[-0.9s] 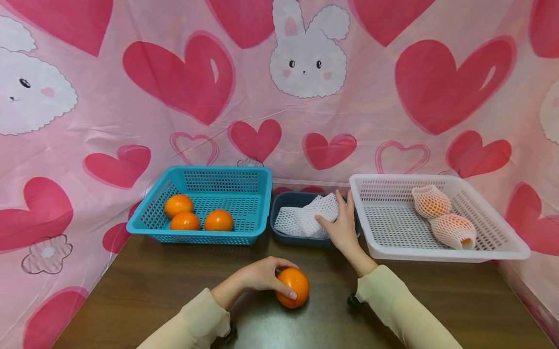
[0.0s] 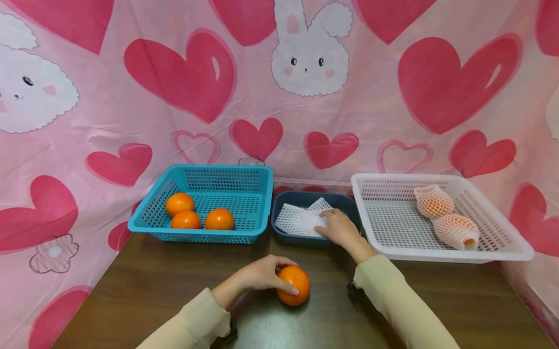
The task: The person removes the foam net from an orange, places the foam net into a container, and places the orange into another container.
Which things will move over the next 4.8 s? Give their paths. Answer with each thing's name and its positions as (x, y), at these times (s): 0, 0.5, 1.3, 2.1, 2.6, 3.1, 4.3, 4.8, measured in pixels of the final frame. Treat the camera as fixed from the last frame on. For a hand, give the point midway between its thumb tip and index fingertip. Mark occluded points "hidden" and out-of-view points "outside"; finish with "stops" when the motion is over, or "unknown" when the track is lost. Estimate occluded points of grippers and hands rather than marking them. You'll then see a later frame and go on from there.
white foam net: (314, 221) (314, 222) (313, 223) (327, 221) stops
orange: (293, 286) (291, 284) (287, 284) (273, 257) (254, 225) (236, 205) (212, 192) (208, 201)
left hand: (297, 281) (294, 278) (291, 278) (278, 250) (256, 217) (236, 197) (211, 184) (209, 196)
right hand: (319, 223) (319, 223) (314, 214) (295, 219) (277, 222) (267, 218) (264, 217) (263, 218)

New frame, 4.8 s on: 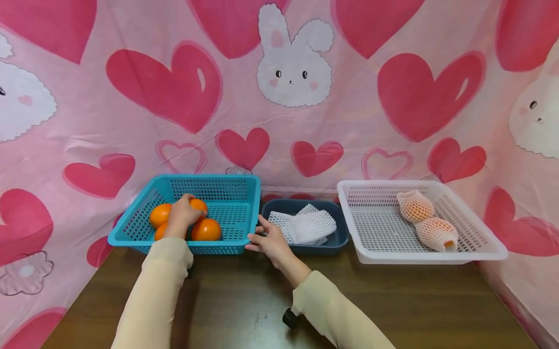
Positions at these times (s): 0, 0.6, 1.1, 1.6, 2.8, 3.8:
left hand: (196, 206) (193, 210) (193, 207) (196, 200) (250, 204) (314, 220)
right hand: (251, 226) (251, 226) (252, 225) (253, 225) (300, 220) (358, 213)

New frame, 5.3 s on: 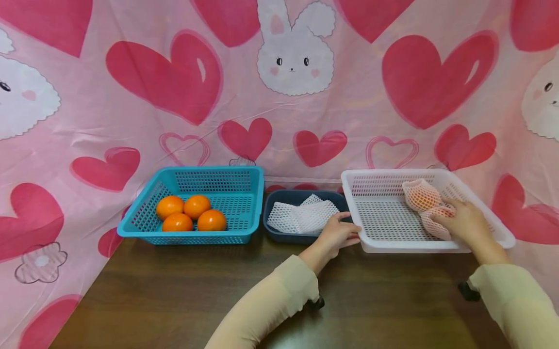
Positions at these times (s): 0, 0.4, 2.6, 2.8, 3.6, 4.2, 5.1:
orange: (440, 223) (441, 222) hidden hidden hidden (417, 208) (376, 218)
white foam net: (438, 223) (438, 222) hidden hidden hidden (414, 207) (372, 217)
left hand: (359, 222) (360, 222) (361, 224) (361, 225) (361, 226) (359, 227) (349, 236)

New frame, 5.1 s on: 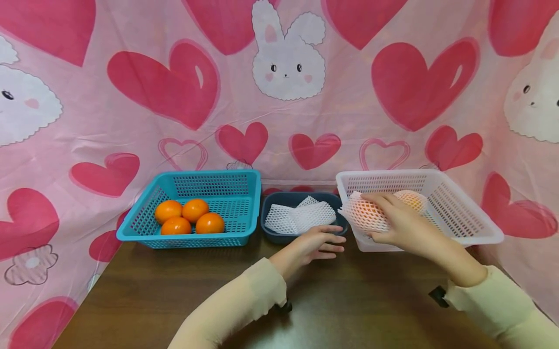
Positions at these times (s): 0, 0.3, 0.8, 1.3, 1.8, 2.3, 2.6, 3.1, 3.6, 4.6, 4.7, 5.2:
orange: (368, 215) (354, 225) (334, 244) (321, 259) (310, 269) (306, 277) (304, 279) (304, 279) (305, 280) (307, 283) stops
white foam net: (364, 214) (351, 224) (331, 243) (318, 257) (308, 268) (304, 274) (303, 277) stops
left hand: (344, 235) (333, 242) (318, 257) (306, 259) (299, 261) (297, 265) (297, 266) (298, 267) (297, 266) (300, 265) (299, 263) (303, 273)
right hand: (366, 218) (353, 226) (332, 246) (318, 262) (308, 273) (304, 282) (303, 284) (305, 265) (302, 266) (304, 265) (304, 266) (307, 268)

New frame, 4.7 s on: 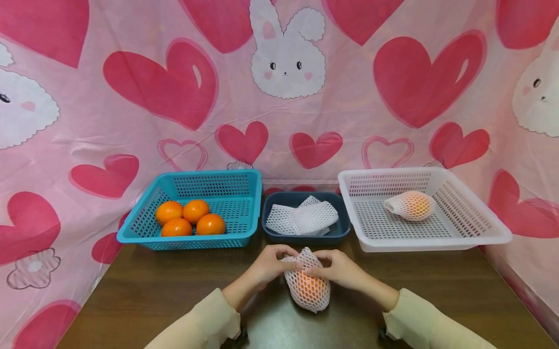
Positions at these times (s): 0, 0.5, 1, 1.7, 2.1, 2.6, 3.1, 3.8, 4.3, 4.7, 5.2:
orange: (308, 285) (309, 286) (309, 287) (307, 286) (306, 286) (304, 291) (300, 287) stops
white foam net: (307, 281) (307, 282) (307, 280) (305, 275) (303, 274) (302, 270) (299, 266) (295, 256) (293, 235) (298, 210) (293, 208)
left hand: (301, 265) (305, 274) (300, 275) (298, 263) (298, 269) (297, 266) (299, 272) (301, 279) stops
right hand: (305, 268) (309, 270) (309, 276) (313, 268) (306, 272) (307, 272) (302, 264) (297, 253) (296, 232) (303, 205) (299, 201)

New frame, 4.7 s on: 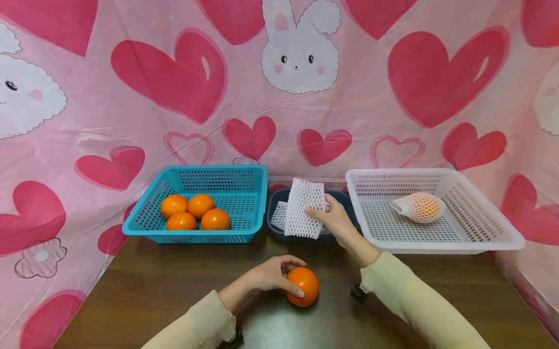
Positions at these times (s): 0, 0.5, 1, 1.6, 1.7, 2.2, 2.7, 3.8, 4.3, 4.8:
orange: (302, 287) (302, 286) (302, 285) (302, 286) (302, 286) (302, 286) (302, 286) (296, 279) (275, 267) (259, 238)
white foam net: (305, 208) (299, 206) (296, 209) (292, 215) (293, 215) (293, 215) (296, 211) stops
left hand: (304, 281) (304, 281) (303, 280) (304, 280) (304, 280) (304, 280) (303, 279) (297, 271) (276, 256) (257, 227)
right hand: (309, 203) (305, 199) (302, 198) (292, 215) (293, 216) (294, 219) (297, 215) (294, 208) (285, 216) (274, 220)

